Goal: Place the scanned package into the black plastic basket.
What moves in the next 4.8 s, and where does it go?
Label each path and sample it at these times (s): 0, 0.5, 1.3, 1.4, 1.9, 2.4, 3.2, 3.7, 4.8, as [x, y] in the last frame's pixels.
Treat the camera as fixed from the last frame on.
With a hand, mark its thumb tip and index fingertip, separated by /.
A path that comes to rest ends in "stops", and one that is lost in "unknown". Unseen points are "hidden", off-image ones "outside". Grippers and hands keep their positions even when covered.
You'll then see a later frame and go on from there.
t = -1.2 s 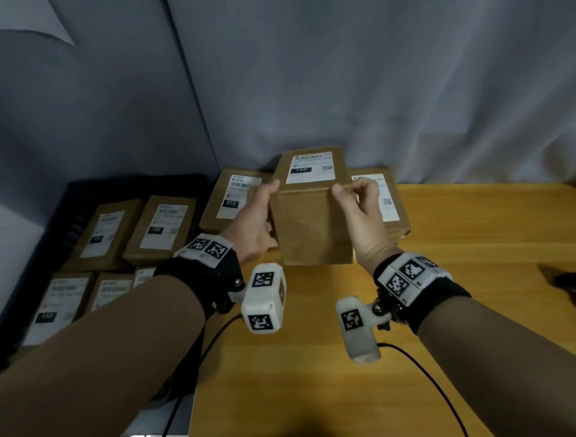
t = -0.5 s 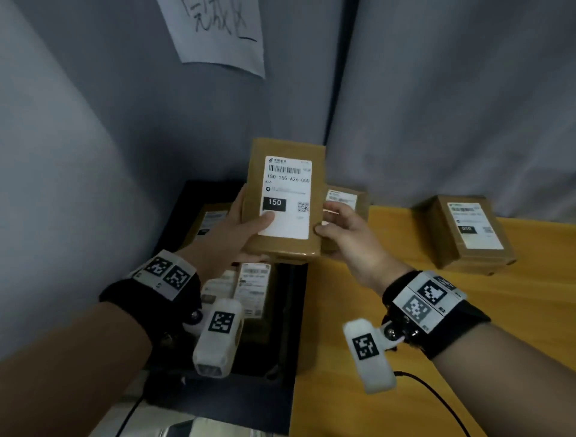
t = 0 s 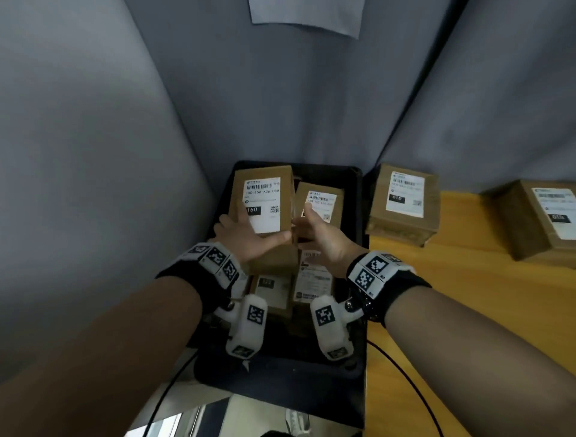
tall cardboard box labeled 150: [265, 212] [265, 208] [252, 179] [251, 178] [244, 180] stops
cardboard box labeled 010: [404, 204] [404, 204] [404, 204] [404, 204] [404, 204] [405, 201] [368, 193] [318, 200] [313, 194]
left hand: [292, 237]/[241, 199] [287, 233]/[247, 192] [266, 188]/[246, 172] [261, 184]/[243, 175] [338, 205]/[332, 185] [398, 208]/[376, 204] [357, 202]/[339, 188] [278, 206]/[273, 209] [290, 200]/[287, 202]
right hand: [305, 200]/[285, 221] [312, 196]/[308, 210] [315, 193]/[320, 197] [320, 195]/[325, 197] [389, 215]/[389, 212] [441, 218]/[447, 221] [405, 203]/[414, 201] [326, 203]/[345, 193] [347, 220]/[356, 201]

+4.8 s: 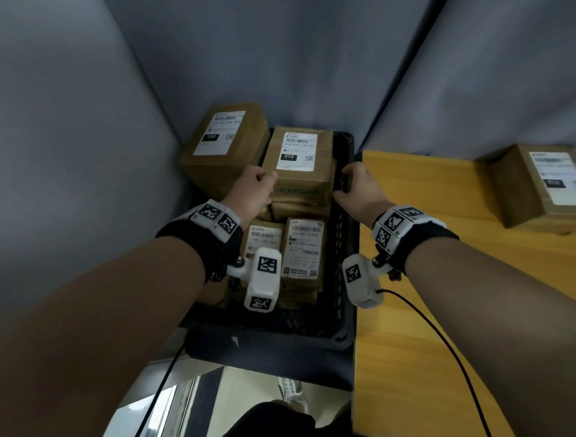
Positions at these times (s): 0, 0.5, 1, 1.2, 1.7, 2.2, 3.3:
cardboard box labeled 010: [540, 187] [540, 187] [530, 185] [518, 186] [499, 193] [405, 205] [258, 238]
left hand: [274, 169]/[271, 171] [390, 184]/[377, 185] [521, 202]/[496, 200] [548, 196]/[508, 196] [540, 199]/[505, 207] [414, 221]/[399, 222] [244, 246]/[238, 244]
right hand: [336, 190]/[346, 169] [457, 201]/[463, 185] [573, 199]/outside outside/[571, 204] outside/[550, 210] [475, 221]/[455, 223] [342, 266]/[347, 265]

